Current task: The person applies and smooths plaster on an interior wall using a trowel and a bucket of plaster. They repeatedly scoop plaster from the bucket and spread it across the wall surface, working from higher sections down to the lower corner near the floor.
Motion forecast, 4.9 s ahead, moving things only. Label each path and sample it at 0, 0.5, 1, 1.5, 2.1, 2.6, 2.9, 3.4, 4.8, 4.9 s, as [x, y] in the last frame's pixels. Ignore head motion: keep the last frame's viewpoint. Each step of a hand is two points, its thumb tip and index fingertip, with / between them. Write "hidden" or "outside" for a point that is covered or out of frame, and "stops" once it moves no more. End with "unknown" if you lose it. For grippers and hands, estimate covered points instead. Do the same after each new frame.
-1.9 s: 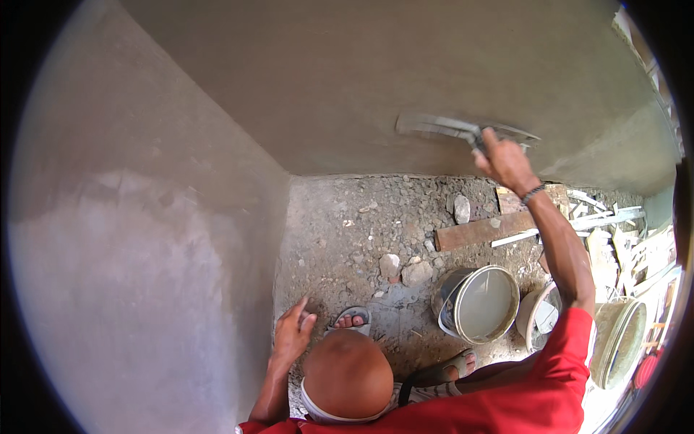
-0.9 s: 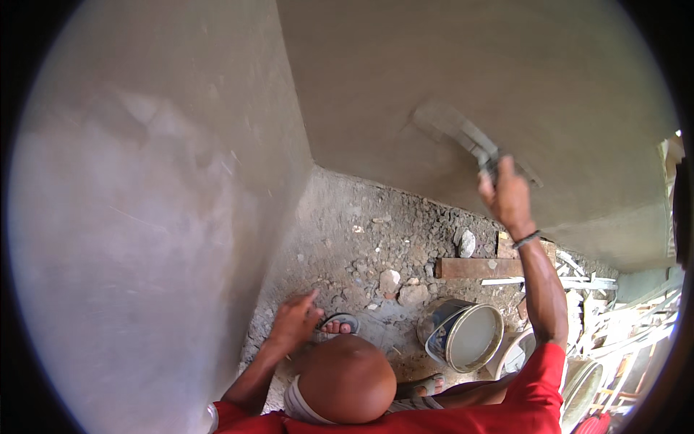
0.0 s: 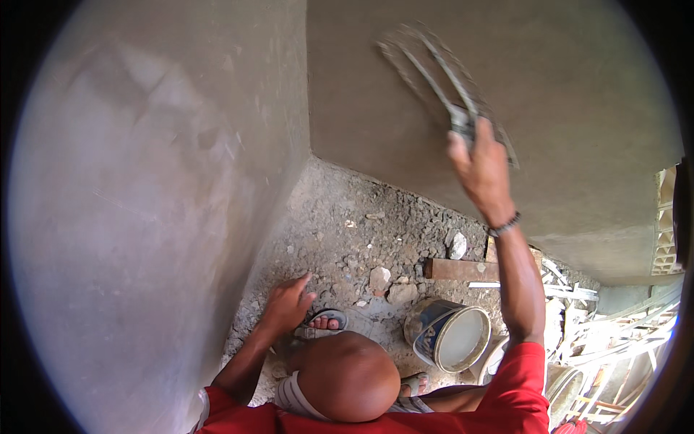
long rectangular plastering trowel: [451, 95] [417, 130] [430, 159] [418, 162] [431, 172] [576, 115] [432, 112] [491, 107] [472, 150] [482, 111]
left hand: [312, 296]/[307, 275] [328, 295]/[325, 271] [345, 297]/[346, 270] [343, 299]/[341, 273] [341, 298]/[342, 273] [332, 303]/[331, 280] [325, 303]/[323, 281] [331, 298]/[330, 273] [313, 314]/[308, 292] [310, 316]/[305, 295]
right hand: [451, 138]/[468, 137] [419, 157]/[437, 151] [428, 175]/[443, 168] [417, 179]/[430, 171] [430, 189]/[441, 183] [564, 154]/[580, 147] [432, 150]/[453, 126] [489, 156]/[513, 118] [481, 186]/[484, 148] [485, 147]/[499, 104]

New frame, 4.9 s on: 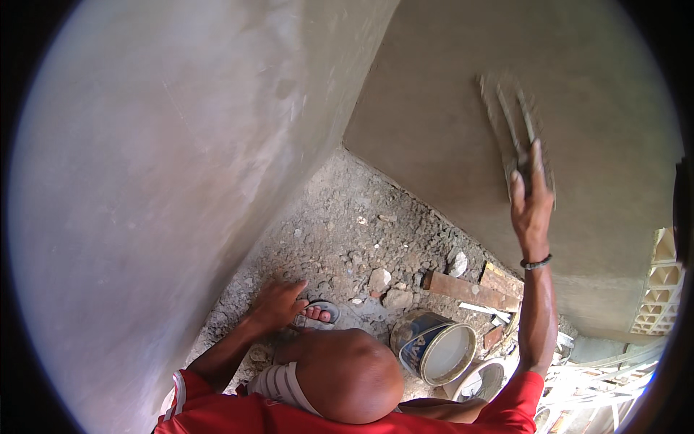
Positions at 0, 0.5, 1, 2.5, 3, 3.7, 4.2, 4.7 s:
long rectangular plastering trowel: [519, 141] [420, 172] [489, 129] [494, 225] [504, 228] [487, 217] [487, 208] [472, 208]
left hand: [304, 303]/[303, 281] [324, 288]/[323, 264] [331, 285]/[331, 261] [324, 298]/[325, 273] [320, 297]/[324, 273] [333, 294]/[343, 271] [303, 293]/[305, 271] [322, 293]/[326, 271]
right hand: [514, 174]/[536, 138] [416, 195]/[417, 159] [478, 161]/[499, 121] [494, 244]/[490, 217] [503, 249]/[506, 222] [480, 235]/[483, 204] [481, 227]/[486, 196] [467, 224]/[468, 195]

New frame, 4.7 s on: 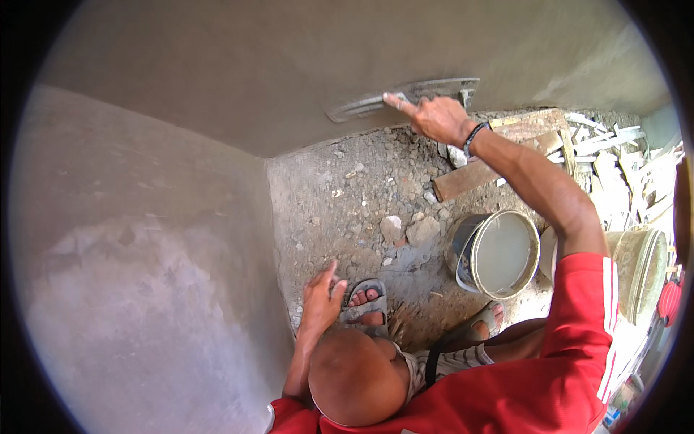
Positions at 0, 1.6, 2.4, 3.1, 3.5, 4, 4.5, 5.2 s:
long rectangular plastering trowel: [404, 99] [473, 46] [474, 105] [474, 58] [432, 98] [436, 75] [403, 65] [302, 88]
left hand: [343, 284]/[334, 264] [347, 293]/[338, 274] [358, 276]/[349, 253] [338, 290]/[328, 269] [356, 278]/[346, 255] [361, 289]/[353, 267] [338, 289]/[328, 269] [362, 278]/[353, 256]
right hand: [416, 115]/[387, 93] [491, 73]/[467, 39] [481, 119]/[458, 100] [484, 90]/[469, 57] [445, 115]/[415, 89] [455, 95]/[426, 64] [428, 89]/[392, 55] [339, 109]/[298, 77]

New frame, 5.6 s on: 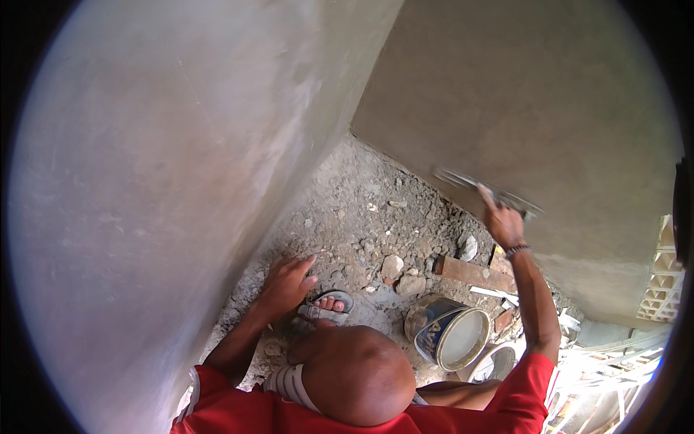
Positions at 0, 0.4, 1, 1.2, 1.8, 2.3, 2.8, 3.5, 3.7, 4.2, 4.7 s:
long rectangular plastering trowel: [489, 191] [505, 218] [409, 125] [411, 104] [567, 41] [520, 162] [451, 129] [449, 165] [524, 125] [509, 165] [455, 189]
left hand: [315, 280]/[313, 257] [348, 282]/[350, 258] [328, 286]/[329, 262] [329, 278]/[329, 253] [346, 288]/[351, 262] [360, 296]/[366, 270] [360, 303]/[365, 278] [360, 293]/[363, 267] [334, 292]/[334, 270] [334, 284]/[332, 261] [363, 289]/[366, 264]
right hand: [489, 211]/[482, 182] [512, 249]/[512, 212] [374, 141]/[379, 145] [375, 120]/[380, 122] [580, 96]/[568, 58] [520, 210]/[539, 168] [448, 157]/[456, 118] [452, 183]/[446, 150] [515, 165]/[532, 127] [506, 194]/[514, 162] [459, 207]/[454, 178]

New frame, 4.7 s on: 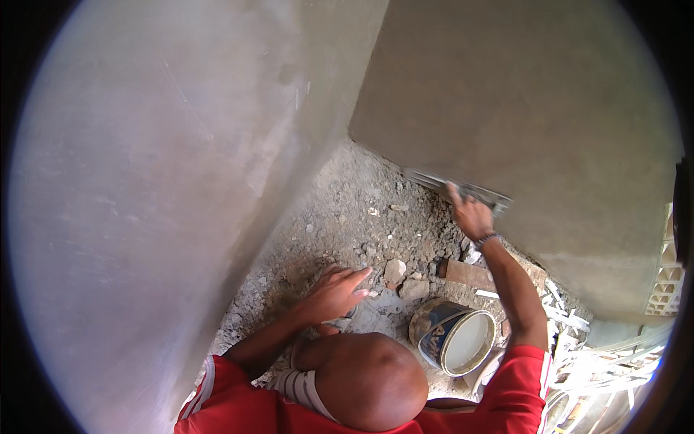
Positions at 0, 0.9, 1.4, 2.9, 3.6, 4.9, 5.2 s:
long rectangular plastering trowel: [457, 190] [480, 144] [471, 167] [509, 219] [532, 271] [502, 354] [515, 361]
left hand: [364, 293]/[367, 268] [368, 301]/[372, 278] [360, 300]/[367, 277] [381, 264]/[396, 237] [400, 128]/[437, 102] [418, 231]/[448, 222] [449, 247]/[470, 238]
right hand: [461, 208]/[455, 180] [485, 179]/[495, 141] [469, 186]/[473, 151] [500, 234]/[501, 210] [529, 305]/[538, 280] [475, 361]/[485, 351] [501, 390]/[519, 377]

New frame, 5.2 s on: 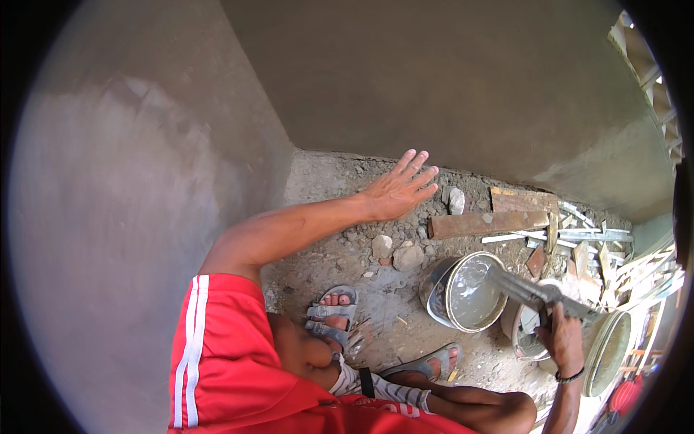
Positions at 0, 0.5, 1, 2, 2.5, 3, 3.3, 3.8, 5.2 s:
long rectangular plastering trowel: [542, 296] [538, 309] [513, 226] [416, 69] [403, 67] [419, 87] [478, 118] [426, 149] [469, 65]
left hand: [417, 203]/[433, 186] [406, 218]/[406, 209] [403, 289]/[409, 268] [381, 278]/[385, 258] [385, 282]/[388, 266] [384, 278]/[387, 263] [371, 281]/[373, 264] [385, 283]/[388, 265] [368, 292]/[370, 274]
right hand: [538, 334]/[553, 312] [538, 342]/[549, 326] [523, 260]/[523, 228] [433, 106]/[423, 64] [422, 114]/[401, 77] [435, 125]/[415, 88] [492, 139]/[480, 108] [438, 161]/[414, 139] [488, 106]/[475, 65]

